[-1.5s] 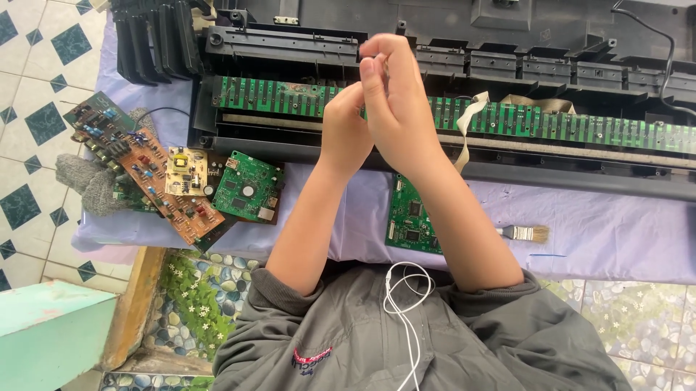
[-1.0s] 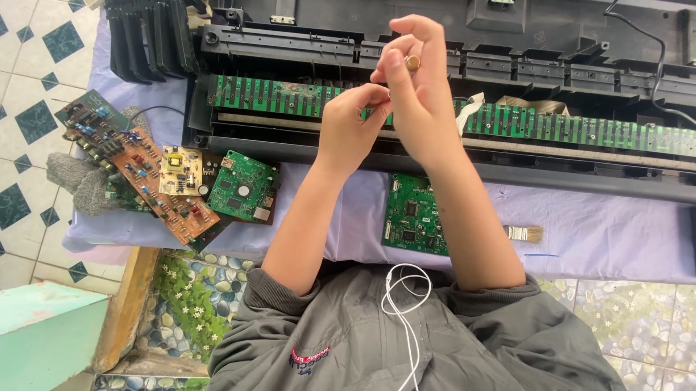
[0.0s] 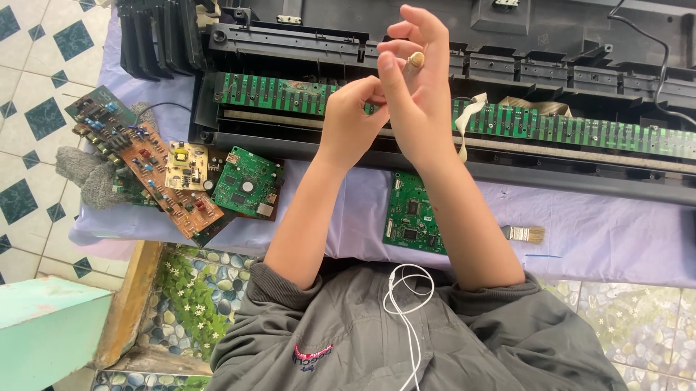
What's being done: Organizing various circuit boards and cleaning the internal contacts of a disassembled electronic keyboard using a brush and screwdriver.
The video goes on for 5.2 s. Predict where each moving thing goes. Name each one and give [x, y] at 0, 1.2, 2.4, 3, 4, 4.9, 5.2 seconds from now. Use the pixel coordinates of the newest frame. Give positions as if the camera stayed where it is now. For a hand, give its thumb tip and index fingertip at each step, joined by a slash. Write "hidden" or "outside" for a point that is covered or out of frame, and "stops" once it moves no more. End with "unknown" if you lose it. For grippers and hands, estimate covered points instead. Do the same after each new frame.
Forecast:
clear-handled screwdriver with yellow cap: [410, 74] [405, 74] [339, 49] [339, 47] [337, 47] [334, 40] [335, 42]
left hand: [392, 102]/[390, 104] [392, 101]/[398, 97] [367, 77]/[367, 69] [366, 77]/[367, 69] [365, 75]/[367, 71] [355, 70]/[364, 71] [357, 71]/[364, 73]
right hand: [386, 58]/[403, 13] [428, 26]/[390, 57] [399, 118]/[391, 124] [376, 114]/[391, 111] [398, 131]/[400, 127] [552, 105]/[545, 97] [550, 107]/[547, 98]

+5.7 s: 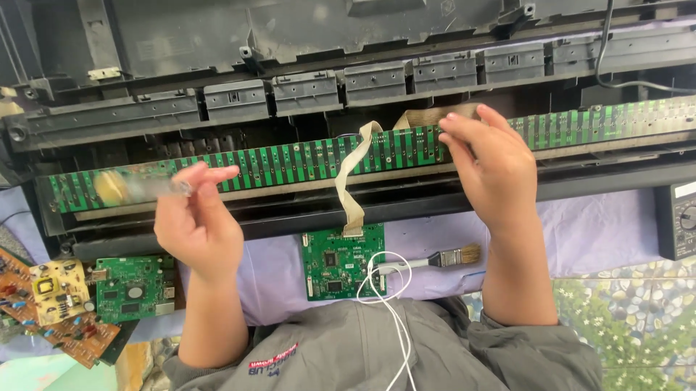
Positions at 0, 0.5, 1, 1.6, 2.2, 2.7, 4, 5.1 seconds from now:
clear-handled screwdriver with yellow cap: [155, 187] [197, 148] [24, 301] [239, 169] [243, 172] [224, 171] [413, 85] [418, 86]
tiny metal screw: hidden [443, 132] [447, 139] [449, 133] [449, 132] [434, 146] [429, 140] [429, 142]
left hand: [204, 182]/[206, 169] [275, 178]/[287, 157] [227, 284]/[237, 276] [244, 199]/[229, 163] [249, 194]/[231, 161] [201, 203]/[250, 206] [420, 115]/[433, 107] [423, 118]/[439, 110]
right hand: [444, 133]/[444, 126] [445, 133]/[448, 129] [454, 137]/[449, 137] [451, 129]/[447, 128] [453, 128]/[455, 124] [435, 142]/[433, 147] [437, 144]/[438, 135] [432, 144]/[432, 145]

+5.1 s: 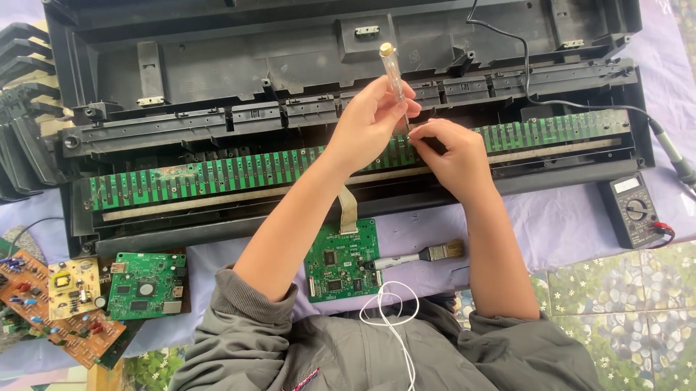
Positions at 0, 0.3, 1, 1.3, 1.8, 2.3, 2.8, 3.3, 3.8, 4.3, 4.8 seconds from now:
clear-handled screwdriver with yellow cap: [396, 83] [406, 89] [403, 86] [392, 76] [390, 75] [404, 86] [402, 85] [404, 86] [405, 86] [412, 96] [414, 97]
left hand: [402, 106]/[412, 98] [408, 112]/[418, 104] [406, 106]/[416, 99] [398, 99]/[408, 95] [400, 99]/[408, 95] [406, 106]/[416, 99] [403, 106]/[414, 98] [404, 107]/[414, 100] [404, 108]/[415, 100] [411, 115]/[417, 112] [413, 117]/[418, 113]

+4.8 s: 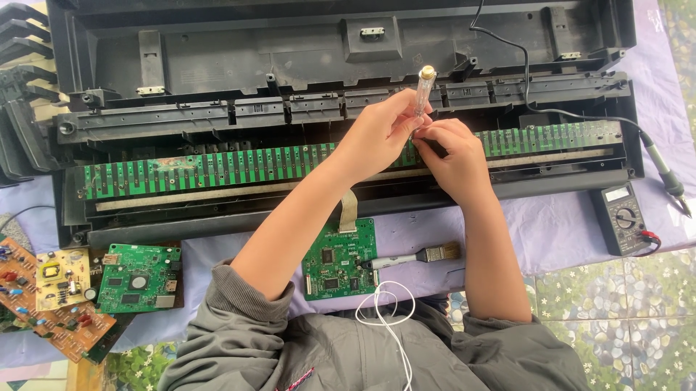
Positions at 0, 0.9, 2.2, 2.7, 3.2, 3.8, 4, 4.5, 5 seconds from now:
clear-handled screwdriver with yellow cap: [422, 99] [424, 101] [434, 111] [433, 115] [436, 116] [431, 115] [435, 116] stops
left hand: [420, 118]/[424, 115] [420, 120]/[425, 119] [421, 125]/[440, 117] [421, 126]/[420, 134] [422, 125]/[437, 128] [415, 127]/[415, 133] [428, 140]/[433, 131] [431, 139]/[445, 119] [430, 138]/[441, 121]
right hand: [415, 140]/[417, 139] [414, 140]/[417, 139] [432, 103]/[428, 97] [450, 116]/[426, 91] [440, 114]/[433, 100] [452, 111]/[431, 96] [431, 119]/[445, 117] [434, 111]/[446, 115] [437, 117]/[462, 120]

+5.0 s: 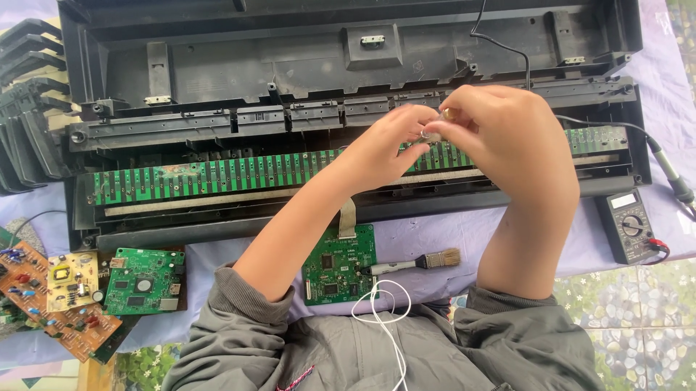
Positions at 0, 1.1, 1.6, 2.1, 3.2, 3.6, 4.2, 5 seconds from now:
left hand: [426, 146]/[437, 129] [416, 138]/[435, 135] [418, 138]/[416, 148] [415, 140]/[426, 143] [411, 138]/[421, 153] [418, 147]/[419, 152] [413, 141]/[416, 149] [416, 142]/[412, 152]
right hand: [431, 126]/[456, 129] [434, 126]/[419, 117] [420, 122]/[430, 140] [464, 90]/[440, 130] [394, 113]/[413, 153] [439, 80]/[433, 142] [407, 141]/[443, 157] [404, 128]/[414, 149]

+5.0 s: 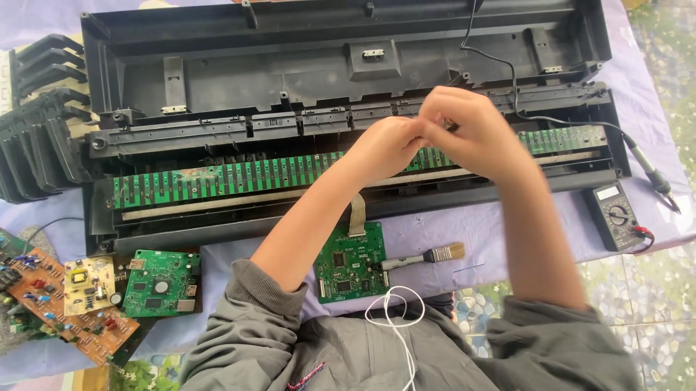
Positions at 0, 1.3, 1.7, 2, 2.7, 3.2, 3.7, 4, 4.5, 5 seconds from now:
left hand: [424, 137]/[419, 147] [418, 137]/[412, 152] [424, 140]/[424, 142] [415, 142]/[415, 151] [399, 105]/[413, 106] [391, 101]/[407, 106] stops
right hand: [417, 120]/[426, 139] [456, 125]/[455, 126] [463, 122]/[472, 135] [443, 129]/[452, 133] [447, 128]/[448, 136] [447, 128]/[447, 138] [440, 127]/[450, 137] [432, 129]/[442, 139] [454, 128]/[457, 143] [439, 136]/[437, 152]

